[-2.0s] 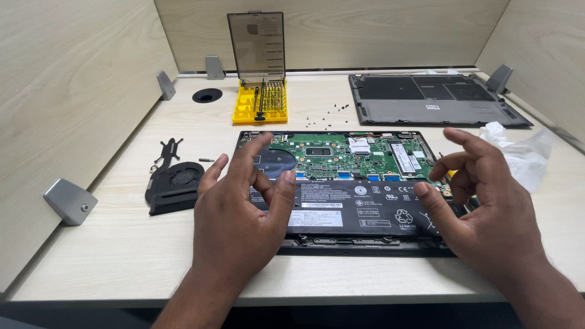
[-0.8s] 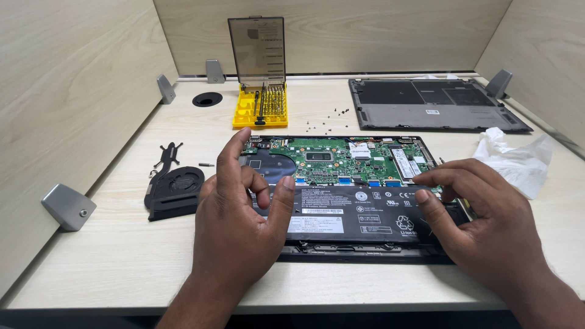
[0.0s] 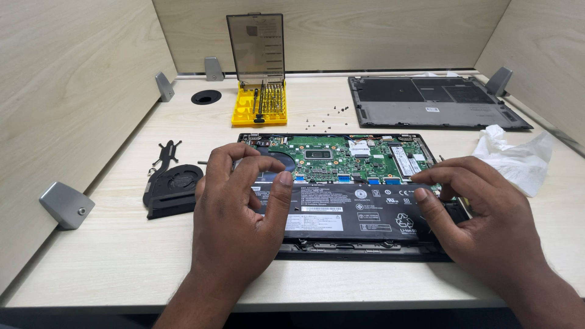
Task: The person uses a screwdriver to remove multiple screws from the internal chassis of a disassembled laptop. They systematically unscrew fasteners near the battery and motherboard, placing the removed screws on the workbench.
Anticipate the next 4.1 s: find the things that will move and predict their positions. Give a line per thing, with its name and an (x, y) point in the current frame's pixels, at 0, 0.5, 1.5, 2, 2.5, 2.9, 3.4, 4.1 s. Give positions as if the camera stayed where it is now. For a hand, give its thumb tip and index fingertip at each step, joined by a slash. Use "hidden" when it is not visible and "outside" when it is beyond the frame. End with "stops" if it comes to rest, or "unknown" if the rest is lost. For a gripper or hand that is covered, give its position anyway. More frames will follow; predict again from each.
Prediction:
yellow and black screwdriver: (464, 196) (464, 196) (464, 196) (464, 196) (464, 196) (464, 196) (464, 196) (482, 157)
left hand: (290, 176)/(278, 173) (291, 176)/(280, 177) (291, 178)/(280, 177) (292, 176)/(281, 177) (294, 180)/(281, 182) (290, 186)/(280, 202) (291, 178)/(273, 160) (290, 181)/(276, 167)
right hand: (418, 196)/(420, 187) (417, 197)/(419, 184) (416, 198)/(419, 189) (415, 199)/(418, 190) (415, 199)/(418, 188) (420, 191)/(441, 147) (513, 160)/(514, 154) (479, 160)/(495, 156)

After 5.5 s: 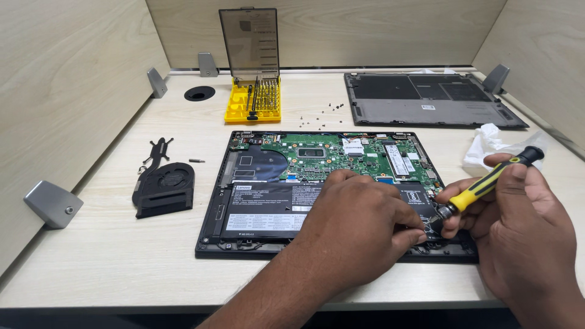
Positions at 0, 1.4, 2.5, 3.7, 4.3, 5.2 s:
yellow and black screwdriver: (484, 186) (464, 174) (471, 178) (473, 170) (467, 161) (518, 155)
tiny black screw: hidden hidden (370, 188) (373, 188) (374, 192) (428, 193)
left hand: (423, 241)/(414, 234) (355, 175)/(371, 198) (364, 181)/(379, 202) (365, 185)/(376, 203) (368, 193)/(378, 206) (368, 184)/(371, 187)
right hand: (522, 166)/(487, 161) (441, 172)/(465, 155) (428, 176)/(468, 166) (437, 164)/(461, 157) (427, 160)/(447, 161) (495, 153)/(504, 140)

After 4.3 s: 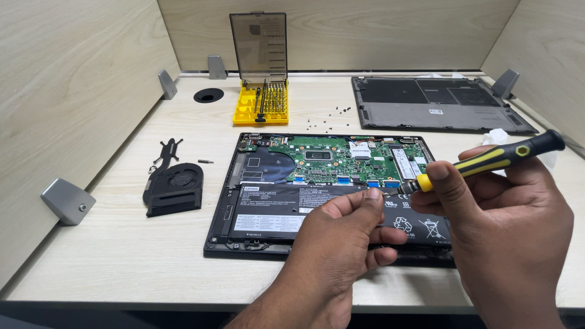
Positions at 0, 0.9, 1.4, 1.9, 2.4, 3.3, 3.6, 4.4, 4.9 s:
yellow and black screwdriver: (481, 164) (532, 159) (570, 181) (554, 194) (547, 197) (538, 200) (547, 194) (520, 196) (525, 197)
tiny black screw: (384, 195) (438, 196) (483, 239) (480, 245) (473, 248) hidden hidden hidden hidden
left hand: (377, 195)/(387, 208) (378, 186)/(381, 189) (434, 186)/(434, 186) (420, 188)/(421, 184) (414, 184)/(416, 183) (453, 197)/(452, 196) (536, 233)/(516, 202) (510, 226)/(508, 212) (515, 227)/(515, 213)
right hand: (439, 163)/(458, 164) (507, 158)/(516, 145) (529, 193)/outside (521, 212)/outside (512, 215)/outside (538, 189)/outside (539, 196)/(584, 147) (541, 174)/(553, 161) (547, 177)/(561, 159)

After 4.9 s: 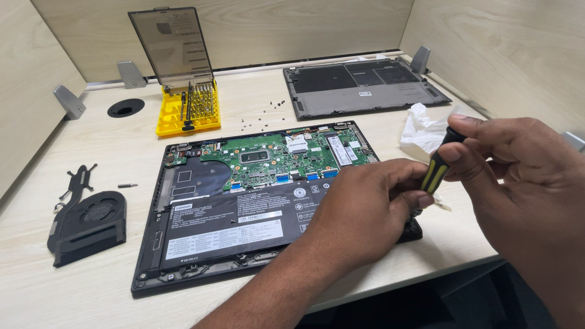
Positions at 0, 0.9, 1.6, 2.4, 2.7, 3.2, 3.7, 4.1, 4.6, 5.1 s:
left hand: (432, 200)/(432, 186) (436, 200)/(421, 188) (435, 203)/(426, 188) (435, 203)/(431, 190) (440, 198)/(445, 178) (438, 202)/(445, 183) (463, 214)/(446, 173) (439, 203)/(441, 194) (454, 216)/(429, 170) (441, 217)/(415, 205)
right hand: (448, 150)/(457, 132) (441, 144)/(450, 135) (450, 146)/(457, 133) (453, 146)/(468, 136) (456, 142)/(473, 135) (450, 147)/(464, 137) (448, 146)/(464, 137) (446, 142)/(464, 141) (446, 145)/(463, 138) (443, 150)/(459, 143)

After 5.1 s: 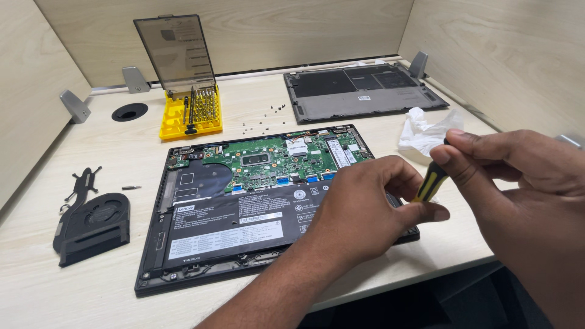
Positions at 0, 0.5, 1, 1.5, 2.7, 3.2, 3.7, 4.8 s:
left hand: (438, 218)/(413, 206) (433, 201)/(429, 187) (431, 206)/(434, 189) (437, 205)/(436, 197) (451, 221)/(414, 209) (438, 211)/(432, 210) (452, 222)/(419, 204) (439, 213)/(432, 208)
right hand: (439, 151)/(455, 145) (442, 147)/(458, 144) (441, 144)/(459, 141) (448, 142)/(464, 139) (453, 152)/(467, 148) stops

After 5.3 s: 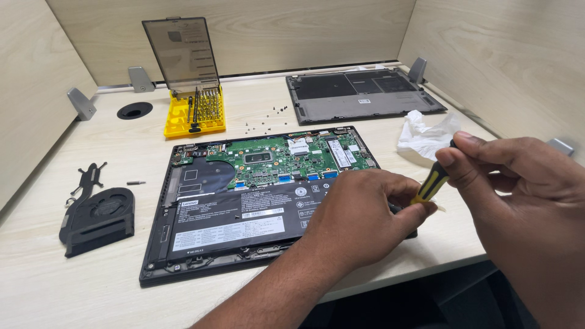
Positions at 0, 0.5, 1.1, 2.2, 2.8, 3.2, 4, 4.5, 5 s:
yellow and black screwdriver: (432, 182) (432, 172) (438, 175) (436, 174) (438, 140) (404, 163) (366, 184) (362, 191) (375, 186)
left hand: (430, 214)/(423, 207) (419, 212)/(406, 205) (419, 211)/(402, 209) (414, 212)/(398, 214) (388, 202)/(372, 186) (339, 187)/(335, 189) (303, 192)/(303, 189) (303, 195)/(302, 196) (299, 190)/(296, 193)
right hand: (444, 152)/(456, 149) (414, 190)/(462, 126) (414, 185)/(471, 130) (416, 184)/(471, 129) (418, 148)/(477, 91) (421, 159)/(433, 128) (383, 180)/(382, 179) (384, 195)/(381, 187) (395, 186)/(389, 180)

